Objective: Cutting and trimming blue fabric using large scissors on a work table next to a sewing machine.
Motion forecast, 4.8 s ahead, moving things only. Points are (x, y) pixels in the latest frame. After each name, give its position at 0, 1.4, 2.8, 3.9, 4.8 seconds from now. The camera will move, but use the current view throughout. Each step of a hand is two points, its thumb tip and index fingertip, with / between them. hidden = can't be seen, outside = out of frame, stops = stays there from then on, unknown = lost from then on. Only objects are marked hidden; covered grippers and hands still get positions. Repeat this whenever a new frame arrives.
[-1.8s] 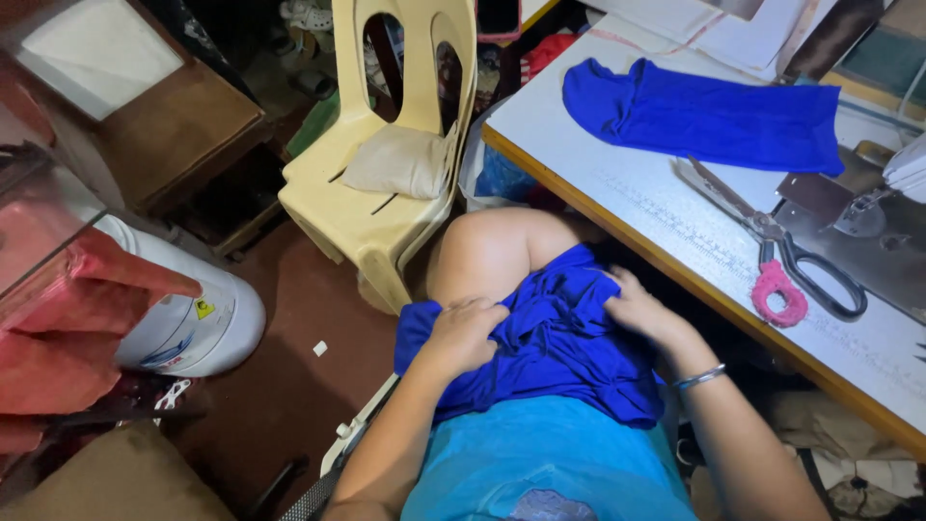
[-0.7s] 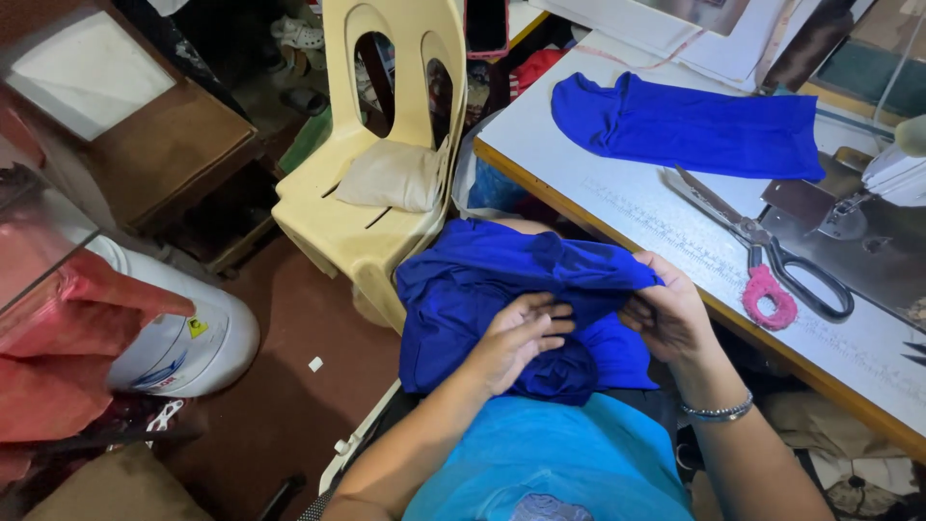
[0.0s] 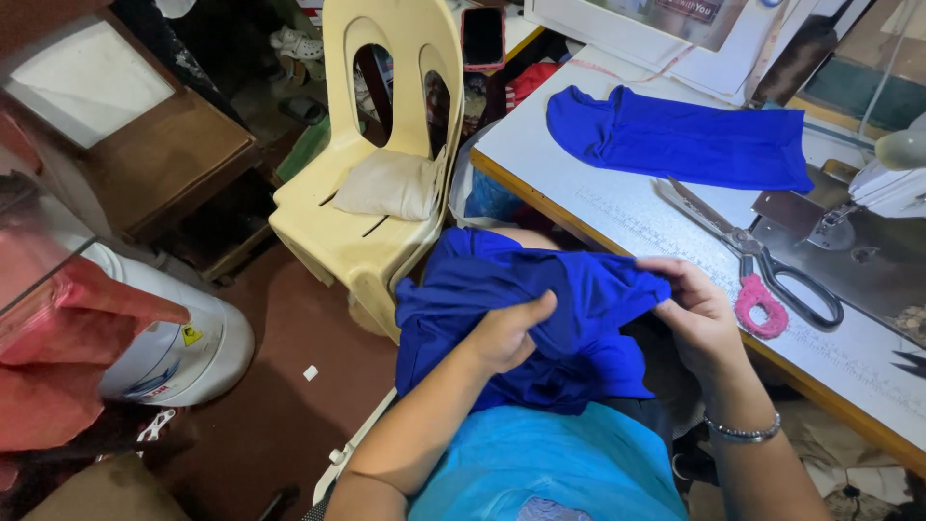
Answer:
large scissors with pink-wrapped handle: (747, 246) (743, 252) (590, 397) (591, 392) (594, 390)
left hand: (550, 303)/(569, 289) (501, 296)/(498, 295) (508, 303)/(513, 294) (513, 302)/(511, 294) (533, 335)/(514, 343)
right hand: (652, 298)/(646, 256) (764, 314)/(770, 288) (612, 466)/(628, 447) (611, 453)/(618, 441) (603, 451)/(624, 439)

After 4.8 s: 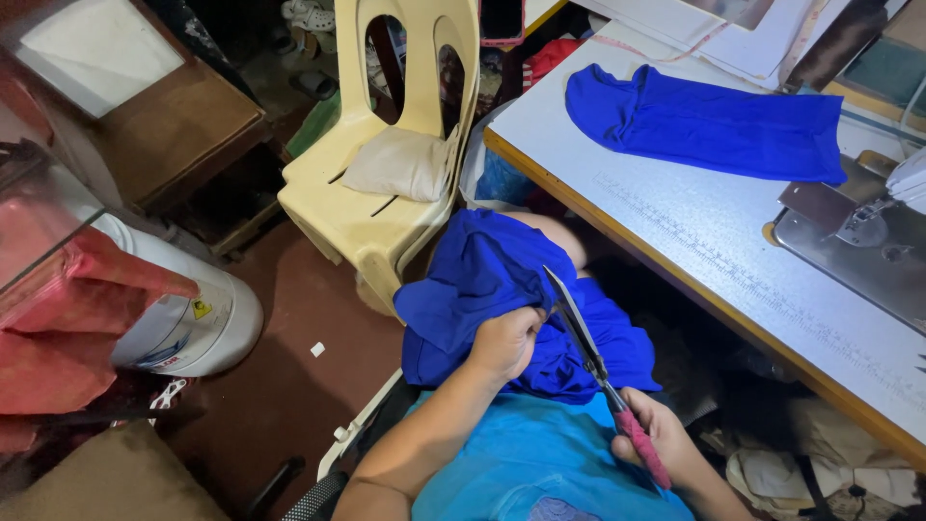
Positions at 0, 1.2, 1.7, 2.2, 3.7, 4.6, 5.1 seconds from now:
left hand: (541, 322)/(522, 329) (546, 313)/(530, 316) (534, 290)/(531, 273) (545, 301)/(542, 278) (557, 312)/(558, 294) (550, 310)/(550, 294) (550, 315)/(551, 300)
right hand: (607, 441)/(630, 430) (601, 438)/(624, 433) (603, 441)/(631, 436) (610, 447)/(623, 434) (611, 449)/(610, 429) (614, 455)/(633, 441) (602, 450)/(631, 445)

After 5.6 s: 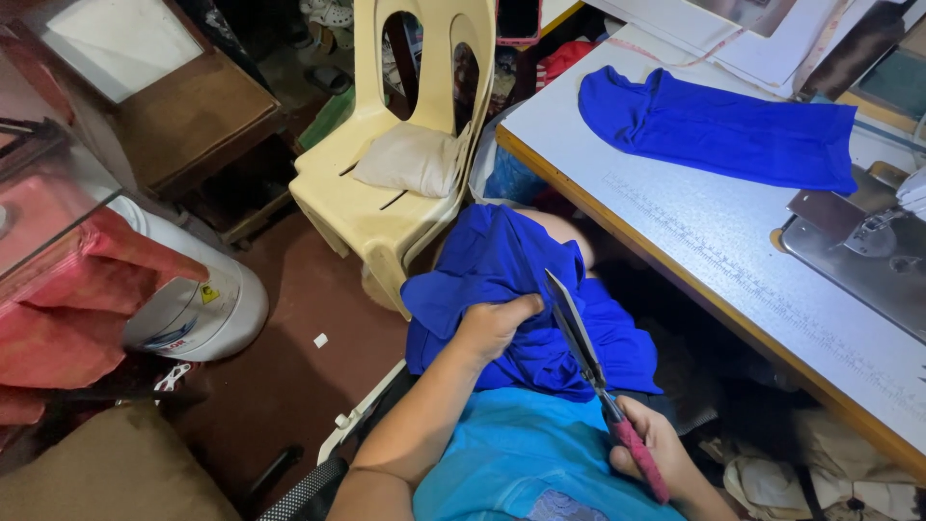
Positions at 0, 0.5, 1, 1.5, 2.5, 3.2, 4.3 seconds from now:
left hand: (543, 298)/(544, 282) (547, 300)/(552, 286) (571, 314)/(575, 299) (572, 317)/(578, 309) (581, 323)/(586, 303) (580, 326)/(585, 309) (533, 288)/(532, 274)
right hand: (612, 453)/(623, 437) (602, 447)/(630, 442) (612, 448)/(621, 432) (609, 442)/(625, 435) (608, 444)/(622, 430) (600, 435)/(629, 432) (606, 438)/(639, 429)

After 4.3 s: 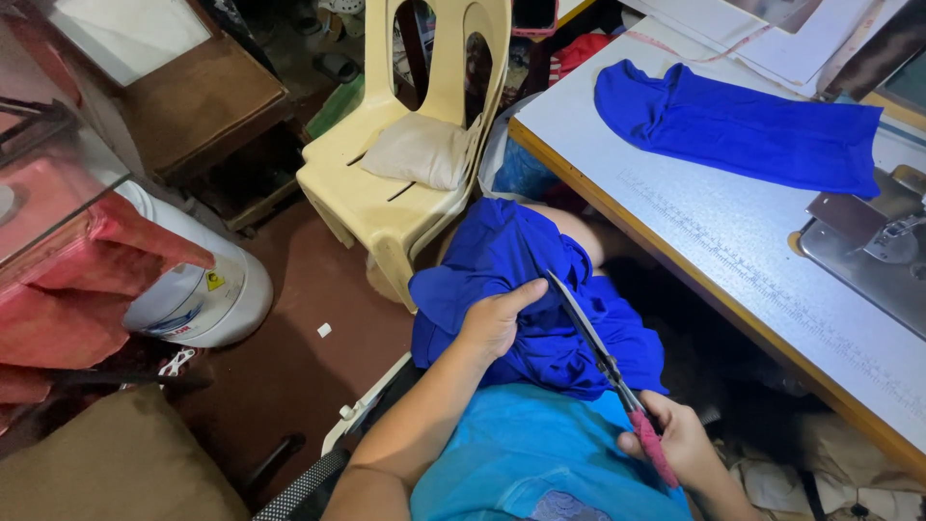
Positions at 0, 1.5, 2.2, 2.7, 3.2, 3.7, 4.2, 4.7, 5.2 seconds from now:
left hand: (545, 286)/(543, 271) (556, 305)/(557, 278) (559, 309)/(564, 284) (570, 316)/(569, 289) (576, 319)/(579, 294) (568, 317)/(570, 290) (569, 317)/(571, 287) (539, 287)/(533, 265) (543, 296)/(541, 277)

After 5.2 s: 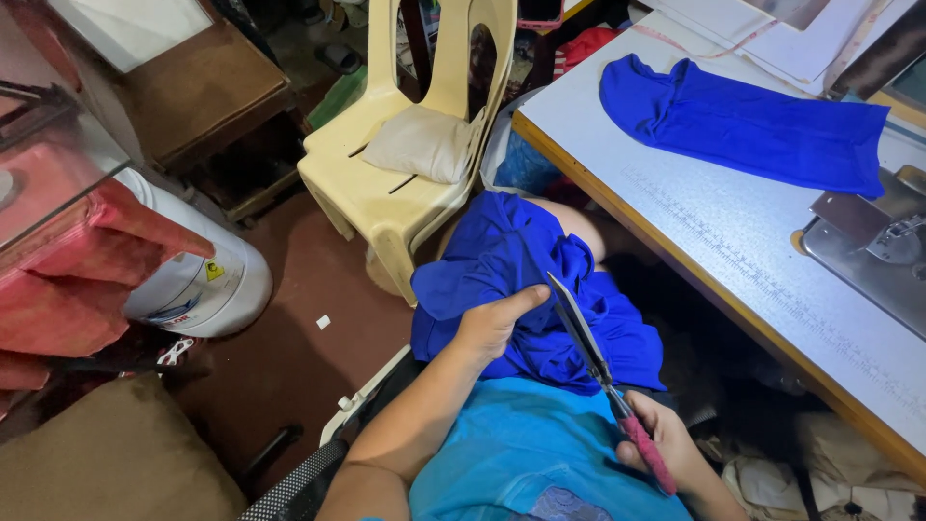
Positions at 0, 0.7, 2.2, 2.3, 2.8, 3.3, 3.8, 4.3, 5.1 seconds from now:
left hand: (546, 290)/(543, 271) (545, 292)/(542, 264) (568, 311)/(563, 274) (568, 311)/(564, 275) (564, 306)/(563, 276) (558, 300)/(557, 267) (557, 299)/(554, 268) (572, 311)/(572, 279) (565, 309)/(560, 281)
right hand: (611, 446)/(635, 432) (622, 456)/(629, 438) (615, 447)/(621, 428) (618, 449)/(621, 430) (615, 447)/(628, 431) (614, 448)/(630, 434) (612, 450)/(636, 438) (616, 447)/(613, 423) (622, 452)/(637, 435)

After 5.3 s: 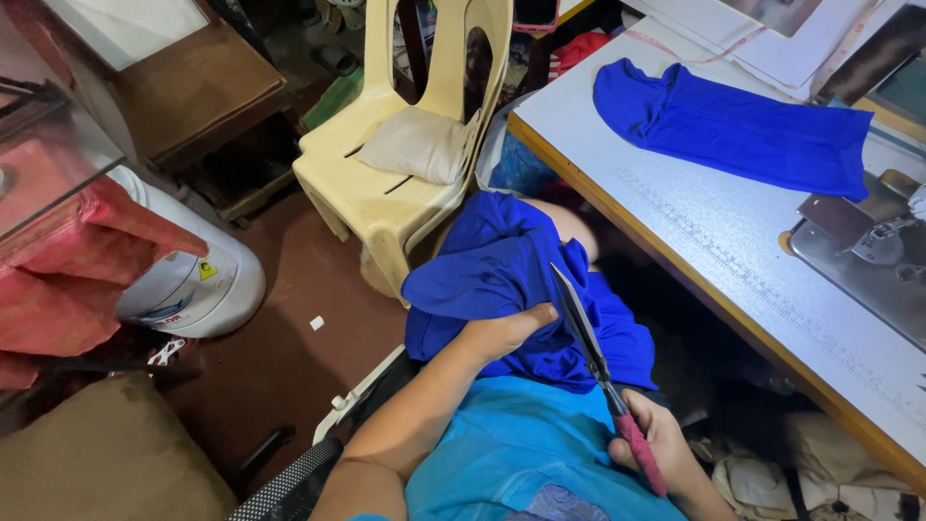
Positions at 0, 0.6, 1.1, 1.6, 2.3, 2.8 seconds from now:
large scissors with pink-wrapped handle: (603, 378) (603, 377) (599, 375) (603, 372) (603, 372) (616, 363)
right hand: (609, 446)/(626, 433) (604, 444)/(628, 433) (594, 436)/(625, 435) (605, 440)/(615, 424) (599, 431)/(632, 430) (616, 432)/(654, 423)

